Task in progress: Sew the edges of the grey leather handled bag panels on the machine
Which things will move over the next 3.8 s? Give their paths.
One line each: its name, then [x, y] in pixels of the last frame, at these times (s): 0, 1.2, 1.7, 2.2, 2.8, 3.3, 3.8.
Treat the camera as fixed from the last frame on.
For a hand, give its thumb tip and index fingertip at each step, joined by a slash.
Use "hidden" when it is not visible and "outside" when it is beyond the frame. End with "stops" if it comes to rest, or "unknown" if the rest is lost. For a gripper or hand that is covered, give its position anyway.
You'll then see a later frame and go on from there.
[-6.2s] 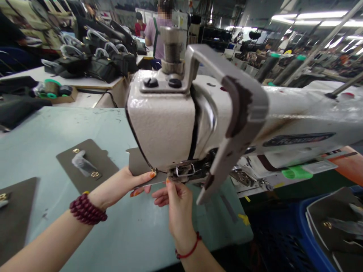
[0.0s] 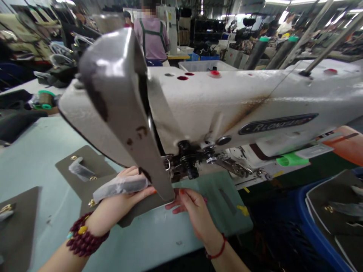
grey leather bag panel with plastic-wrapped handle and gold buckles: [128, 198] [119, 200] [121, 192] [130, 188] [139, 189] [137, 189] [140, 183]
left hand: [156, 187]/[154, 186] [157, 186]/[157, 175] unknown
right hand: [180, 188]/[170, 195] [169, 190]/[163, 206] [169, 183]/[165, 198] [167, 175]/[166, 194] [166, 176]/[167, 193] [168, 180]/[167, 189] [167, 175]/[166, 188]

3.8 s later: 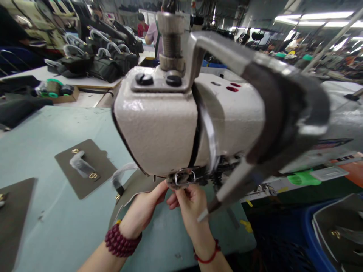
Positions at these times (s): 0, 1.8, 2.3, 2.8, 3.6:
grey leather bag panel with plastic-wrapped handle and gold buckles: [145, 187] [143, 195] [152, 216] [171, 222] [172, 241]
right hand: [174, 181]/[171, 196] [163, 182]/[154, 190] [167, 186]/[169, 202] [174, 194]/[183, 207] [179, 226]/[175, 243]

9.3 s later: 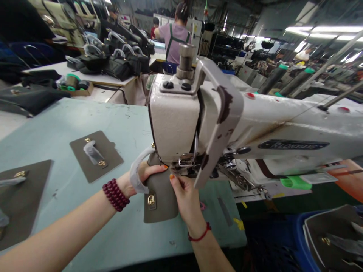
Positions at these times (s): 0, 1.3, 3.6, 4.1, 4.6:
left hand: [168, 167]/[172, 162] [171, 176]/[159, 164] [167, 196]/[167, 200] [169, 199]/[167, 214] [170, 193]/[170, 203]
right hand: [172, 175]/[171, 191] [184, 178]/[184, 189] [174, 196]/[171, 211] [176, 195]/[173, 210] [174, 192]/[173, 204]

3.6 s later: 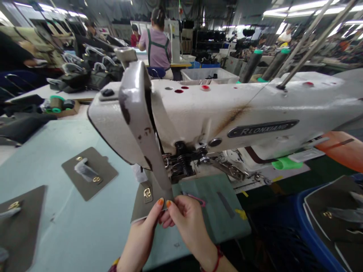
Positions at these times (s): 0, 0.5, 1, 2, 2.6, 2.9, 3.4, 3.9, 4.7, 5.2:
grey leather bag panel with plastic-wrapped handle and gold buckles: [153, 189] [152, 190] [151, 184] [146, 175] [138, 182] [138, 181] [126, 190] [120, 200] [122, 192] [137, 188]
left hand: [162, 199]/[165, 203] [164, 202]/[165, 217] [163, 196]/[166, 205] [160, 176]/[158, 191] [177, 189]/[171, 180] [137, 212]/[142, 200] [151, 194]/[160, 173] [160, 194]/[160, 177] [157, 188]/[151, 184] [160, 189]/[154, 191]
right hand: [166, 199]/[167, 213] [169, 197]/[169, 212] [167, 194]/[168, 207] [164, 191]/[163, 196] [171, 191]/[173, 204] [173, 181]/[169, 190] [163, 180]/[169, 195] [168, 179]/[168, 192] [171, 194]/[165, 206] [169, 193]/[167, 198]

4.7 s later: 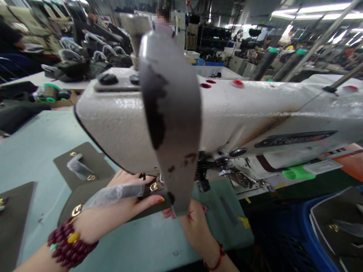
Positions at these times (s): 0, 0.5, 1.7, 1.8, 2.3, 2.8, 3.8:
grey leather bag panel with plastic-wrapped handle and gold buckles: [119, 198] [136, 193] [119, 196] [117, 197] [116, 191] [137, 190] [127, 193]
left hand: [158, 195]/[152, 189] [161, 195]/[154, 197] [162, 190]/[157, 184] [163, 188]/[161, 179] unknown
right hand: [173, 202]/[166, 214] [171, 199]/[168, 205] [172, 195]/[168, 211] [172, 195]/[168, 212] [170, 185]/[167, 207] [169, 180]/[169, 204] [170, 184]/[167, 199]

